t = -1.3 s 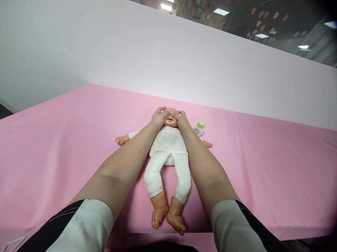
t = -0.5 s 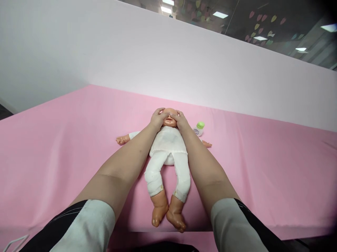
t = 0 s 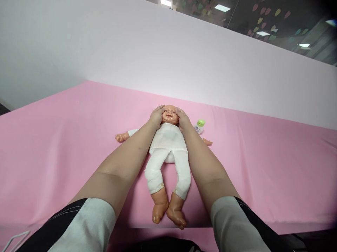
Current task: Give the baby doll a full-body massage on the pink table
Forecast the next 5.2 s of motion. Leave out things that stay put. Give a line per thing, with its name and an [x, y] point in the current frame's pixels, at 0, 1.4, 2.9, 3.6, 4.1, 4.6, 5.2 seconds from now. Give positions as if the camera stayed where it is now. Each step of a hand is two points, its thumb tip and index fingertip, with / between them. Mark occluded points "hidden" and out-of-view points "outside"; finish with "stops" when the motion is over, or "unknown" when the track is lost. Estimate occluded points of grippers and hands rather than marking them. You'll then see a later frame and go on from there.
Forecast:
left hand: [166, 109]/[166, 105] [169, 111]/[165, 106] [168, 120]/[164, 118] [162, 112]/[163, 119] [168, 118]/[163, 116] [162, 113]/[163, 116] [167, 117]/[163, 116]
right hand: [174, 109]/[175, 108] [172, 111]/[175, 108] [167, 121]/[172, 115] [177, 113]/[175, 116] [169, 119]/[174, 114] unknown

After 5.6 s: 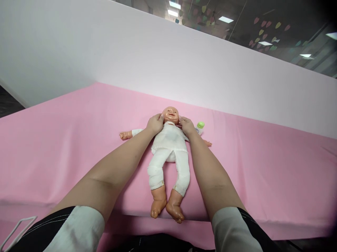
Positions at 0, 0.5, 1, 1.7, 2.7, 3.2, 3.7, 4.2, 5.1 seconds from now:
left hand: [164, 114]/[165, 118] [170, 119]/[166, 118] [163, 114]/[165, 119] [167, 117]/[165, 118] [168, 118]/[165, 118] [169, 117]/[166, 119] [168, 118]/[164, 117] [162, 114]/[163, 120] [196, 120]/[194, 122]
right hand: [177, 115]/[175, 119] [171, 120]/[175, 119] [179, 116]/[177, 121] [174, 117]/[177, 112] [172, 119]/[175, 114] [175, 117]/[174, 120] [172, 120]/[173, 120] [179, 117]/[176, 119] [197, 130]/[201, 120]

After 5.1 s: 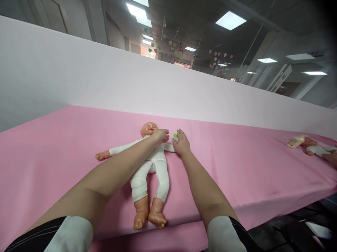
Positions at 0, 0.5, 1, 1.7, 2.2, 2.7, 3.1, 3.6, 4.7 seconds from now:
left hand: [171, 132]/[171, 134] [176, 132]/[175, 135] [152, 126]/[155, 129] [141, 120]/[156, 123] [131, 117]/[147, 119] [137, 118]/[152, 122] [129, 116]/[145, 118] [138, 119]/[150, 123] [131, 121]/[144, 122]
right hand: [175, 140]/[177, 131] [175, 141]/[178, 132] [154, 140]/[154, 129] [140, 153]/[143, 130] [132, 165]/[135, 133] [139, 152]/[143, 130] [128, 167]/[133, 136] [139, 153]/[144, 132] [128, 165]/[135, 138]

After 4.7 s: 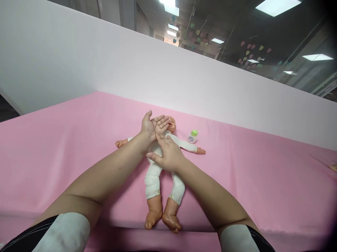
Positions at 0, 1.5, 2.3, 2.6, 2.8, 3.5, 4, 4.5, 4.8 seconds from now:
baby doll in white clothes: [165, 153] [165, 153] [160, 149] [160, 148] [161, 149] [161, 149] [161, 144] [165, 148] [166, 146]
left hand: [151, 110]/[163, 114] [164, 117]/[169, 121] [159, 133]/[160, 136] [160, 133]/[161, 136] [160, 134]/[160, 135] [176, 165]/[181, 153] [159, 135]/[161, 130] [163, 142]/[161, 134] [164, 143]/[162, 134]
right hand: [145, 155]/[154, 130] [168, 142]/[167, 131] [152, 171]/[149, 152] [162, 149]/[161, 138] [173, 141]/[171, 135] [177, 142]/[172, 137] [177, 143]/[171, 135] [153, 170]/[146, 151] [157, 157]/[158, 138]

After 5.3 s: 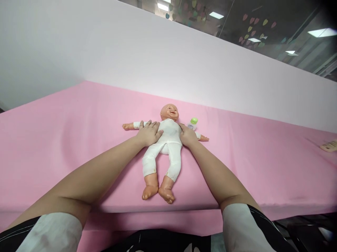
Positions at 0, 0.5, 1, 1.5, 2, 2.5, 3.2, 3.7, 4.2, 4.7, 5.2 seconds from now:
left hand: [163, 130]/[160, 123] [180, 158]/[187, 146] [164, 130]/[164, 120] [163, 139]/[161, 121] [164, 147]/[162, 121] [172, 150]/[178, 134] [171, 136]/[171, 125] [163, 145]/[158, 122] [164, 147]/[159, 122] [159, 136]/[154, 124] [135, 126]/[134, 119]
right hand: [177, 129]/[176, 123] [179, 131]/[175, 124] [180, 133]/[173, 123] [154, 157]/[147, 143] [169, 133]/[170, 122] [175, 131]/[175, 127] [174, 130]/[171, 125] [177, 135]/[168, 128] [164, 137]/[160, 127] [176, 135]/[180, 126] [196, 133]/[195, 130]

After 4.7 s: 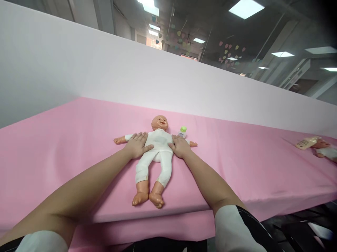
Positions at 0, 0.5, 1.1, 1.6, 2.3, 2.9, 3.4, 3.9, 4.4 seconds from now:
left hand: [152, 146]/[147, 135] [129, 138]/[128, 132] [123, 141]/[118, 139] [122, 141]/[119, 136] [120, 135]/[119, 132] [120, 135]/[120, 134] [118, 134]/[121, 135] [123, 136]/[121, 135] [123, 135]/[121, 135]
right hand: [167, 144]/[171, 136] [186, 141]/[186, 138] [190, 149]/[189, 144] [191, 147]/[193, 143] [192, 139]/[192, 137] unknown

